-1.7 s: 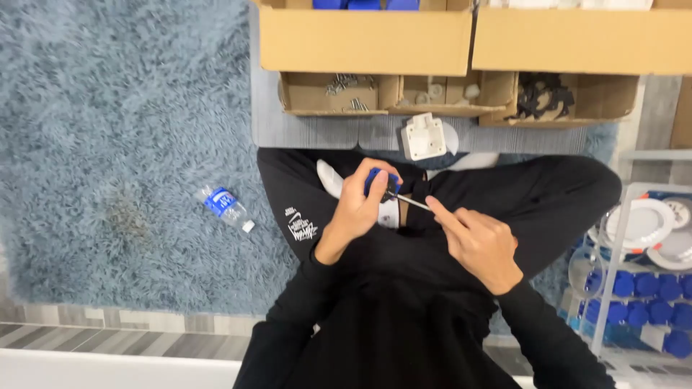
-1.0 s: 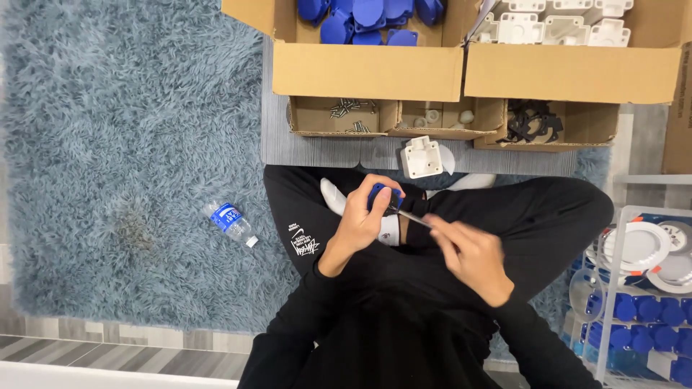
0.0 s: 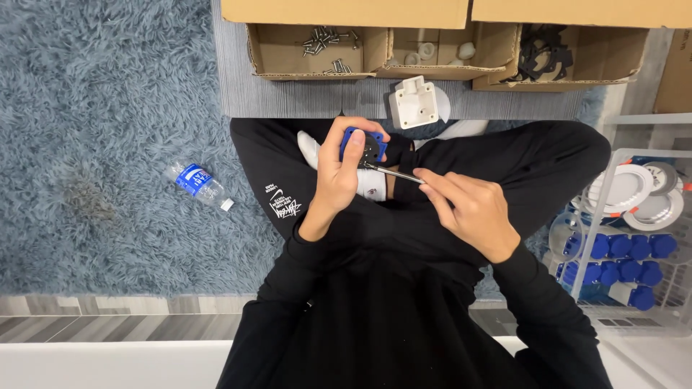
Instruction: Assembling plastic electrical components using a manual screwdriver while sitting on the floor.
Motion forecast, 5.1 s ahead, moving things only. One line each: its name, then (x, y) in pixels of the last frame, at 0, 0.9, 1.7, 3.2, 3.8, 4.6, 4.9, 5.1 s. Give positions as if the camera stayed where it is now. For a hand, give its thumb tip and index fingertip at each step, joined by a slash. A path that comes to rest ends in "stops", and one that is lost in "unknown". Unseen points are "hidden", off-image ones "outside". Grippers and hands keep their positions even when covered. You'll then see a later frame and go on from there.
blue socket with hinged lid and black back: (364, 148) (367, 164) (365, 185) (373, 172) (380, 152) (424, 149) (426, 157) (429, 167)
orange-handled screwdriver: (418, 180) (419, 196) (426, 207) (425, 198) (407, 230) (413, 245) stops
left hand: (358, 130)/(376, 130) (367, 142)/(381, 146) (357, 168)/(374, 168) (369, 155)/(383, 159) (394, 165)/(385, 123) (405, 128)/(433, 127) (400, 135)/(430, 128) (402, 135)/(432, 135)
right hand: (424, 184)/(420, 172) (430, 203)/(419, 193) (421, 209)/(418, 200) (424, 203)/(419, 198) (412, 238)/(412, 232) (414, 181)/(451, 122) (410, 173)/(434, 128) (414, 191)/(440, 140)

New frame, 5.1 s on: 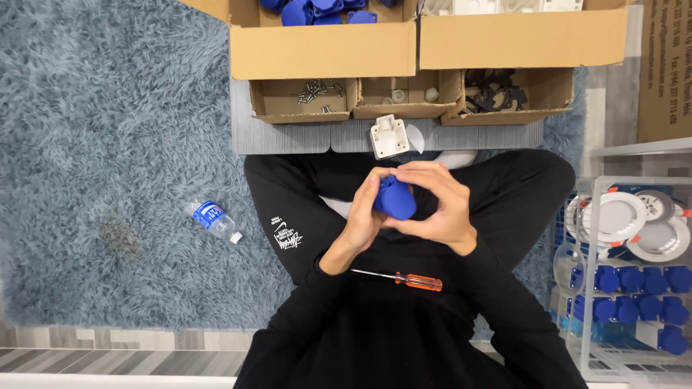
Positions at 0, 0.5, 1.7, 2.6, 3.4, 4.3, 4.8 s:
left hand: (372, 174)/(400, 175) (380, 175)/(406, 187) (402, 212)/(398, 171) (398, 213)/(385, 164) (398, 217)/(388, 182) (397, 216)/(388, 181) (384, 204)/(384, 171)
right hand: (380, 218)/(397, 176) (436, 157)/(423, 175) (385, 220)/(408, 177) (408, 197)/(408, 178) (409, 199)/(405, 178) (406, 203)/(406, 181) (406, 209)/(404, 192)

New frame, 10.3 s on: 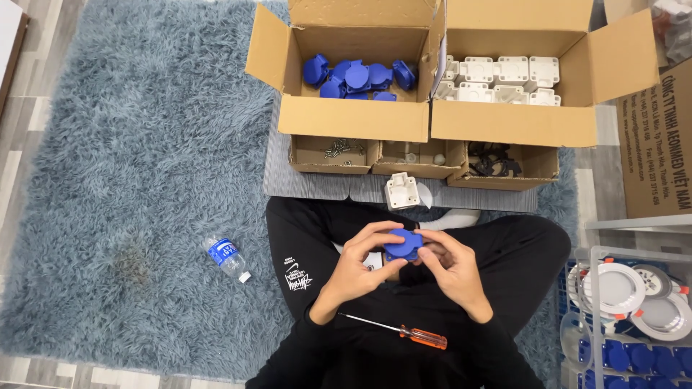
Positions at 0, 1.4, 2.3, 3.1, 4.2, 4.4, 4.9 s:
blue socket with hinged lid and black back: (402, 245) (393, 195) (415, 96) (415, 96) hidden hidden hidden
white square plastic housing: (402, 191) (402, 191) (410, 198) (416, 220) (411, 216) (393, 190) (389, 186)
left hand: (404, 263)/(404, 240) (409, 213)/(400, 177) (383, 213)/(383, 205) (407, 246)/(391, 203) (418, 241)/(400, 202) (401, 213)/(381, 182) (401, 211)/(379, 180)
right hand: (421, 250)/(416, 233) (423, 248)/(424, 227) (395, 217)/(408, 208) (413, 249)/(447, 201) (407, 239)/(428, 204) (423, 214)/(436, 189) (433, 209)/(431, 203)

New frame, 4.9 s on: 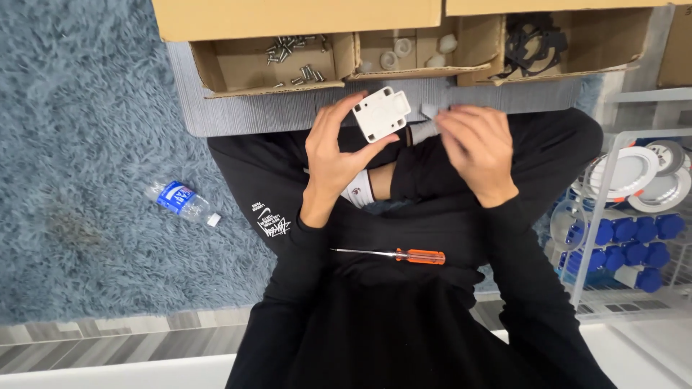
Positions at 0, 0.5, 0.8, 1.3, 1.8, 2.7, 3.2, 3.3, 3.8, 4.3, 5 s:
white square plastic housing: (381, 115) (374, 113) (371, 113) (375, 113) (376, 114) (378, 127) (374, 130) (373, 130) (374, 131) (374, 130) (382, 158)
small gray piece of sandpaper: (430, 110) (401, 120) (393, 120) (388, 123) (389, 126) hidden hidden hidden hidden hidden (422, 120)
left hand: (395, 135)/(358, 94) (392, 139)/(364, 94) (392, 138)/(363, 94) (393, 139)/(366, 95) (393, 139)/(366, 95) (392, 153)/(369, 111) (392, 153)/(370, 112) (393, 155)/(369, 112) (393, 155)/(370, 112) (393, 151)/(370, 109) (399, 158)/(375, 109)
right hand: (438, 121)/(438, 115) (405, 122)/(398, 121) (405, 121)/(396, 119) (401, 121)/(388, 121) (403, 126)/(391, 127) (388, 118)/(376, 106) (386, 119)/(368, 107) (385, 119)/(369, 108) (389, 124)/(371, 112) (387, 122)/(371, 110) (436, 118)/(424, 111)

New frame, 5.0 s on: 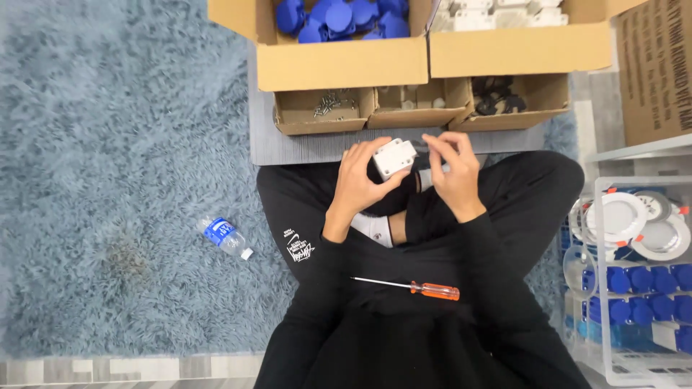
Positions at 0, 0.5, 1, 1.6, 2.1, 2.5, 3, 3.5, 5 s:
white square plastic housing: (394, 158) (385, 187) (396, 207) (401, 155) (402, 160) (402, 152) (403, 160) (401, 161) (405, 157)
small gray piece of sandpaper: (423, 147) (411, 154) (425, 153) (442, 150) hidden hidden hidden hidden (436, 148)
left hand: (407, 174)/(389, 138) (396, 204)/(379, 153) (420, 232)/(394, 183) (426, 168)/(404, 135) (420, 160)/(403, 132) (414, 158)/(399, 127) (416, 168)/(398, 137) (416, 168)/(399, 137) (425, 161)/(397, 134)
right hand: (433, 145)/(423, 138) (435, 150)/(426, 144) (432, 145)/(426, 141) (430, 151)/(424, 147) (412, 141)/(407, 134) (407, 127)/(400, 124) (409, 135)/(400, 132) (409, 138)/(400, 135) (429, 152)/(446, 130)

